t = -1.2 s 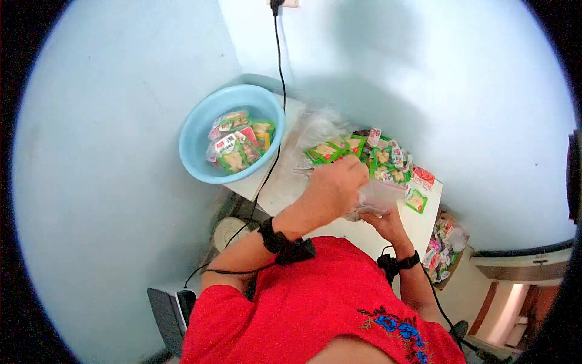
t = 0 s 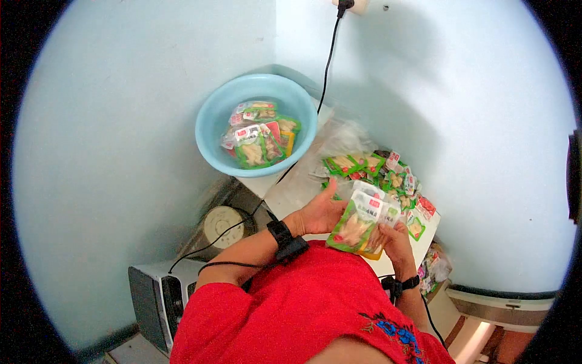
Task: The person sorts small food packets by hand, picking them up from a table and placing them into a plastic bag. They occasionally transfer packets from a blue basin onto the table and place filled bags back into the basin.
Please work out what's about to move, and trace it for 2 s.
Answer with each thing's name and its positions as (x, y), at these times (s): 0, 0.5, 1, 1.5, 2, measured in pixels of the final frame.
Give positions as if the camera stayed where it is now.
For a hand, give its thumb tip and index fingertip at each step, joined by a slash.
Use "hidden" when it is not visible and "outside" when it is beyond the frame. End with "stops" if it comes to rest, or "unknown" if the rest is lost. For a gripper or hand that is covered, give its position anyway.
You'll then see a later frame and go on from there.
clear plastic bag filled with green food packets: (363, 223) (326, 185) (213, 136) (224, 138) (217, 131)
left hand: (335, 182)/(366, 204) (323, 181)/(326, 167) (211, 128)/(205, 128) (227, 131)/(204, 117) (230, 152)/(232, 137)
right hand: (381, 225)/(380, 215) (377, 205)/(368, 199) (375, 218)/(371, 214) (378, 228)/(375, 225) (374, 226)/(372, 224)

